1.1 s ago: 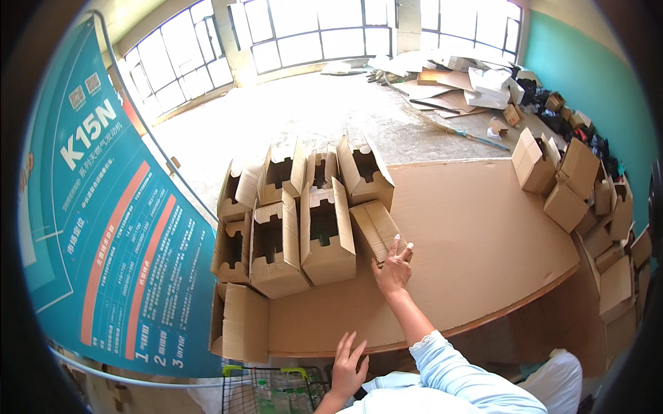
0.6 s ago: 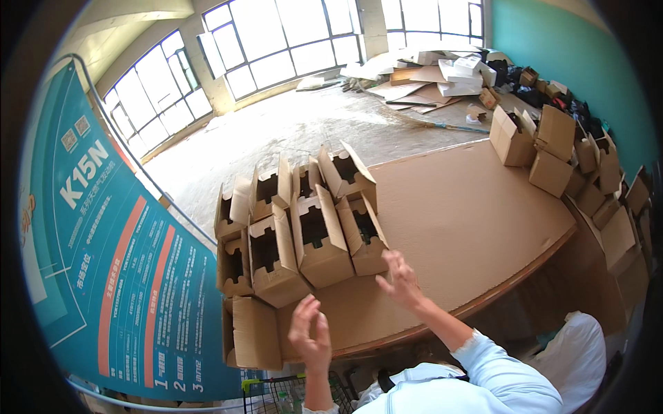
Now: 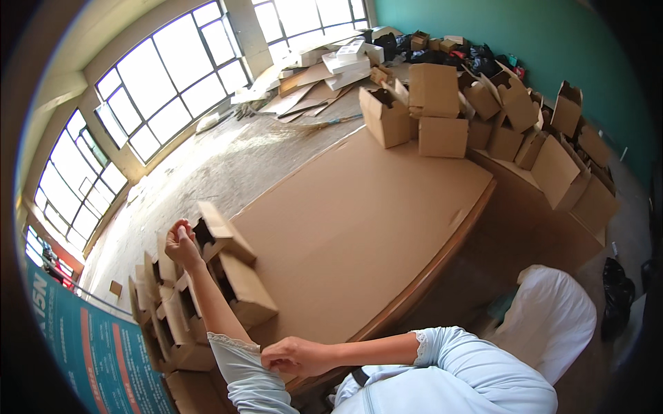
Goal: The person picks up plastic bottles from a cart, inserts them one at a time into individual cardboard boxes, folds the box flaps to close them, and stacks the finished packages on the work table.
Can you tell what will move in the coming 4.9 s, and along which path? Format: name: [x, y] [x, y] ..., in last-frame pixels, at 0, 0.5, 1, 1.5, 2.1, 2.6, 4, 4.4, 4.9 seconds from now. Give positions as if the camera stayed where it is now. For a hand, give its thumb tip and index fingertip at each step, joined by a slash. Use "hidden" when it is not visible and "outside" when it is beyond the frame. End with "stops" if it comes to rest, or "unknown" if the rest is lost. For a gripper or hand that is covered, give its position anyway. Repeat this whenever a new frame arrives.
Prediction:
open cardboard box: [385, 116] [385, 116] [385, 116] [385, 118] [316, 222] [327, 266] [306, 310] [309, 318] [297, 326]
clear plastic bottle with green cap: hidden hidden hidden hidden hidden hidden outside [218, 411] [331, 326]
left hand: [180, 227]/[182, 221] [257, 207]/[260, 213] [349, 275]/[337, 253] [352, 304]/[336, 295] [350, 307]/[335, 296] outside outside outside/[186, 397] [321, 348]/[317, 326]
right hand: [273, 369]/[271, 366] [344, 302]/[345, 300] [363, 159]/[357, 154] [381, 119]/[383, 117] [358, 215]/[357, 214] [381, 255]/[371, 244] [365, 317]/[334, 311] [369, 319]/[337, 316] [349, 321]/[331, 314]

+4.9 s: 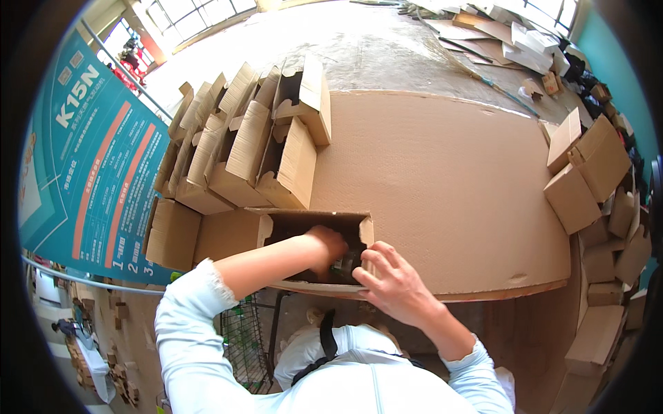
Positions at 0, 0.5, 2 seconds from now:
open cardboard box: [316, 248] [309, 255] [380, 236]
left hand: [319, 280]/[334, 255] [343, 251]/[342, 250] [224, 339]/[217, 331]
right hand: [366, 289]/[356, 271] [371, 289]/[365, 270] [419, 282]/[415, 254]

